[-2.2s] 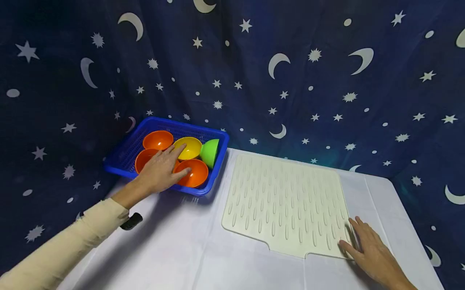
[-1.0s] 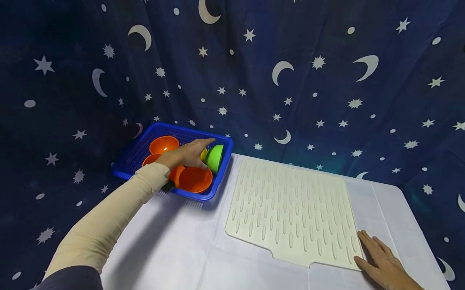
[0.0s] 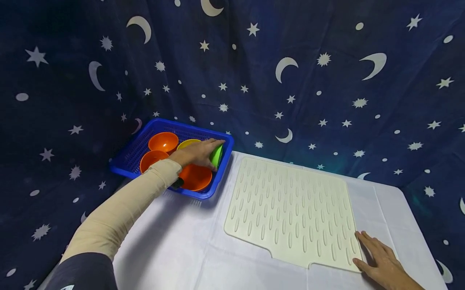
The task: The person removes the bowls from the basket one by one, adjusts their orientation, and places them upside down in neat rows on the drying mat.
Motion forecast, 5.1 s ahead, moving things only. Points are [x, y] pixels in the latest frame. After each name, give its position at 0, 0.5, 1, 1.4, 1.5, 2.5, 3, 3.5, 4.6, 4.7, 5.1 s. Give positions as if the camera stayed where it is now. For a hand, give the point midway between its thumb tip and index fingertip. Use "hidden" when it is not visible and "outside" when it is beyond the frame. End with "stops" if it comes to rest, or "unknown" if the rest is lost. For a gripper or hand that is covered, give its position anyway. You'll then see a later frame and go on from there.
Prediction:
green plastic bowl: [217, 156] [215, 152] [212, 155] [208, 152] [208, 152] [214, 152] [232, 163] [249, 172] [278, 201] stops
left hand: [223, 155] [218, 154] [214, 155] [209, 154] [208, 154] [208, 157] [225, 169] [242, 177] [272, 204] stops
right hand: [358, 246] [357, 246] [356, 246] [356, 247] [356, 247] [356, 249] [358, 248] [362, 238] [298, 206] stops

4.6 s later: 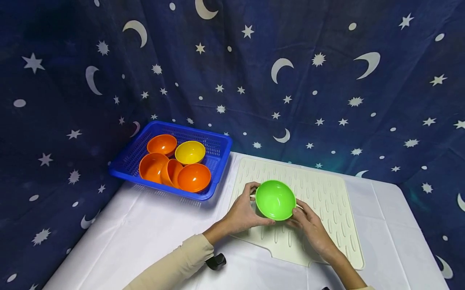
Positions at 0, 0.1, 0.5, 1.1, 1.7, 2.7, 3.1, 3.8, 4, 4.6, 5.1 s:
green plastic bowl: [275, 201] [276, 202] [277, 202] [279, 202] [288, 200] [304, 193] [313, 188] [320, 189] stops
left hand: [269, 204] [270, 205] [271, 206] [274, 205] [277, 196] [294, 196] [302, 195] [314, 201] [314, 202] [317, 203] [321, 205]
right hand: [296, 205] [295, 206] [297, 206] [300, 205] [308, 205] [327, 200] [330, 199] [337, 194] [336, 193] stops

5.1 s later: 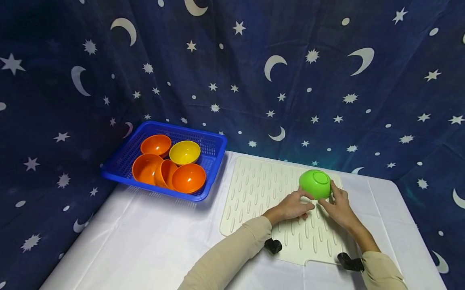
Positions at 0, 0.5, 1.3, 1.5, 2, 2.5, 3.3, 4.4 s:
left hand: [317, 203] [315, 202] [306, 202] [300, 203] [289, 201] [260, 188] [193, 173] [190, 176]
right hand: [329, 189] [329, 190] [341, 207] [346, 218] [353, 227] stops

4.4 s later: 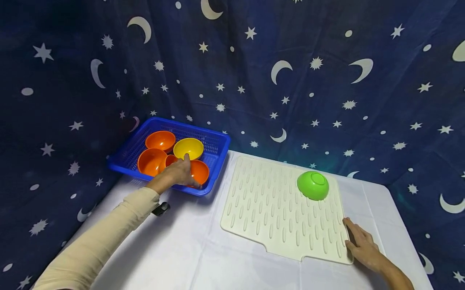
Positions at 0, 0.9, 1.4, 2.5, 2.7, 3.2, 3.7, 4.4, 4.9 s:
orange plastic bowl: [195, 172] [197, 170] [197, 168] [200, 162] [204, 161] [216, 162] [232, 165] [253, 178] [261, 186]
left hand: [195, 172] [195, 167] [195, 167] [199, 161] [203, 160] [215, 163] [231, 166] [251, 179] [260, 187]
right hand: [348, 230] [347, 230] [349, 229] [348, 229] [348, 229] [349, 230] [349, 231] [349, 231] [338, 221]

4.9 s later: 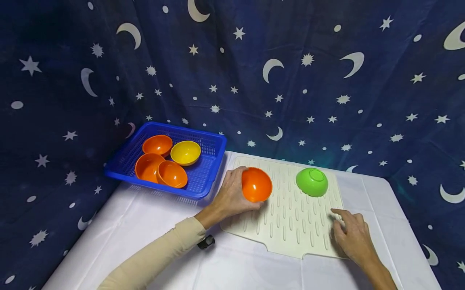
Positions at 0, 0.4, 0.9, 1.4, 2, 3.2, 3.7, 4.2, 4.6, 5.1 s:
orange plastic bowl: [256, 185] [264, 192] [269, 201] [269, 198] [274, 191] [276, 175] stops
left hand: [257, 186] [265, 193] [268, 201] [268, 195] [268, 188] [269, 179] [268, 179] [266, 178] [266, 180] [271, 182]
right hand: [336, 217] [297, 211] [282, 206] [286, 198] [288, 192] [287, 179] [288, 176] [286, 176] [286, 182] [281, 191]

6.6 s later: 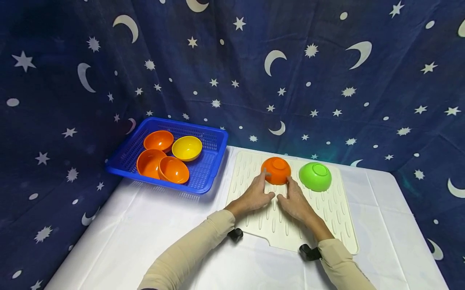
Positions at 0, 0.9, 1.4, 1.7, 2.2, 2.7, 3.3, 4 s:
left hand: [273, 182] [265, 185] [251, 193] [237, 193] [214, 190] [197, 178] [176, 163] [179, 168]
right hand: [286, 185] [293, 196] [307, 216] [318, 222] [354, 225] stops

